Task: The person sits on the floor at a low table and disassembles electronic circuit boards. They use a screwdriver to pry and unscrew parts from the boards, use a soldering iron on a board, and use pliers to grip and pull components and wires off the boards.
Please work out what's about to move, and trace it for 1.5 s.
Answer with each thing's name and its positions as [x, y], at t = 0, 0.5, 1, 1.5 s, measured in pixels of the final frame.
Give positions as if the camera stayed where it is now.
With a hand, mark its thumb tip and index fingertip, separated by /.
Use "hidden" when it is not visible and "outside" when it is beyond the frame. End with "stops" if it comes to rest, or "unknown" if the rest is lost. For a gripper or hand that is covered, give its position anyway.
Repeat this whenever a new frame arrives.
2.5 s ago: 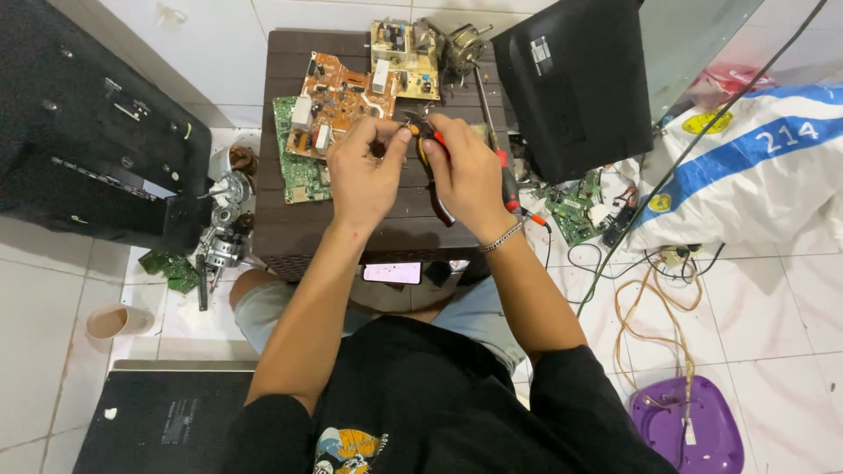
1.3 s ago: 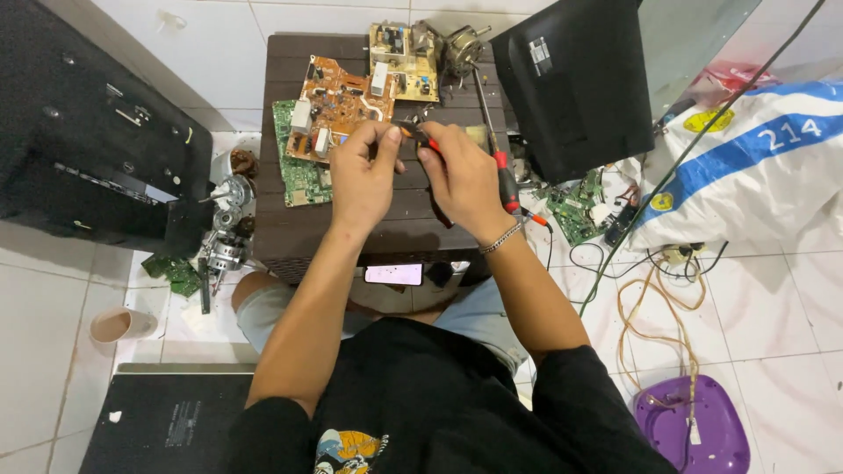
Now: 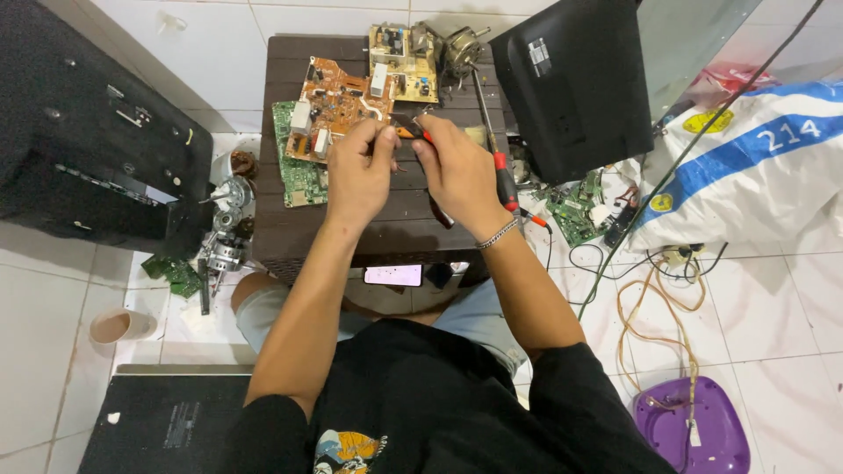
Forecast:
left hand: [393, 129]/[401, 149] [392, 129]/[391, 133] [391, 133]/[395, 141] [394, 136]/[392, 140]

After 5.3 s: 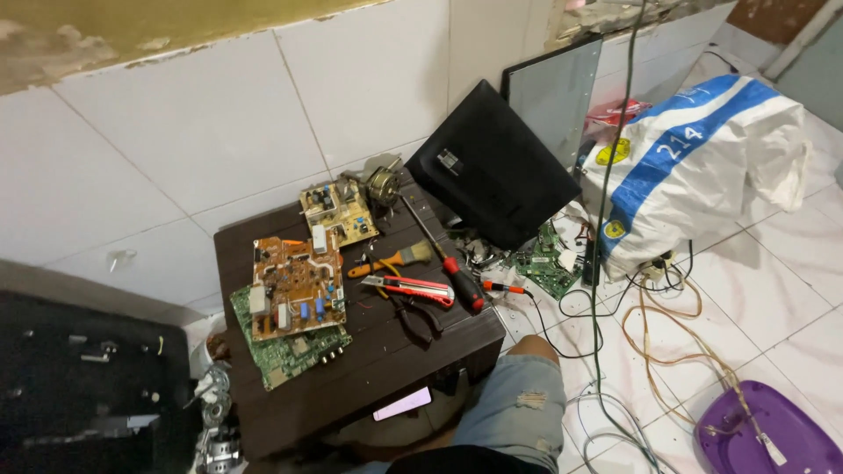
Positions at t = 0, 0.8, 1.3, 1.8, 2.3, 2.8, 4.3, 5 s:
red utility knife: [414, 288] [392, 287] [390, 283] [370, 299] [377, 284] [369, 282] [362, 303] [401, 254]
small component with thin wires: hidden [331, 314] [334, 301] [330, 301] [323, 298] [324, 302] [321, 305] [342, 312]
left hand: [217, 411]/[229, 407] [321, 317]/[324, 307] [332, 305]/[337, 301] [331, 307]/[342, 316] [316, 301]/[335, 317] [325, 303]/[338, 326] [322, 307]/[339, 324] [337, 313]/[340, 300]

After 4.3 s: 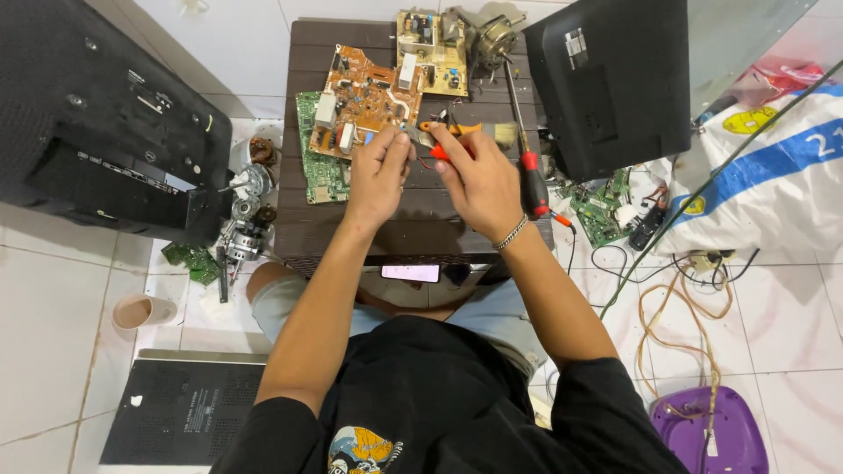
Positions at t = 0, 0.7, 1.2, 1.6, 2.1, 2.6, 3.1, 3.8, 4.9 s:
red utility knife: [439, 153] [483, 125] [487, 155] stops
dark-handled long-nose pliers: [470, 205] [470, 205] [468, 170] [496, 167] [453, 143] [456, 148] [459, 158] [576, 190] [533, 188]
small component with thin wires: [403, 133] [419, 152] [418, 138] [412, 135] [415, 140] [416, 139] [416, 136] [413, 144] [423, 142]
left hand: [404, 136]/[414, 162] [414, 150]/[421, 138] [420, 144]/[423, 130] [417, 141]/[418, 129] [423, 141]/[422, 132] [424, 142]/[422, 133] [421, 142]/[424, 137] [407, 157]/[410, 142] [413, 139]/[420, 150]
right hand: [439, 161]/[433, 124] [485, 140]/[487, 111] [454, 204]/[474, 189] [486, 187]/[496, 192] [453, 187]/[465, 187] [451, 187]/[463, 187] [450, 190]/[462, 190] [462, 214]/[469, 211] [442, 212]/[438, 210]

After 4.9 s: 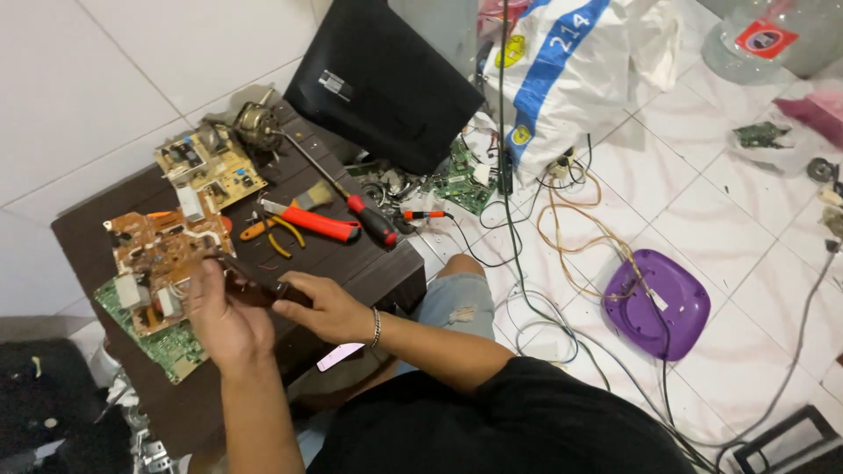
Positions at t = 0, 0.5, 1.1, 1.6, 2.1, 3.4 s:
dark-handled long-nose pliers: [270, 286] [268, 267] [269, 274] [271, 266] [280, 275] [274, 309]
small component with thin wires: [211, 258] [188, 244] [188, 253] [200, 260] [215, 270] [222, 325]
left hand: [197, 262]/[213, 267] [170, 248]/[175, 234] [184, 257]/[186, 238] [206, 267]/[205, 250] [218, 276]/[217, 268] [228, 329]/[236, 326]
right hand: [278, 302]/[276, 300] [275, 294]/[269, 298] [274, 300]/[271, 305] [277, 287]/[280, 287] [279, 293]/[289, 292] [286, 326]/[295, 327]

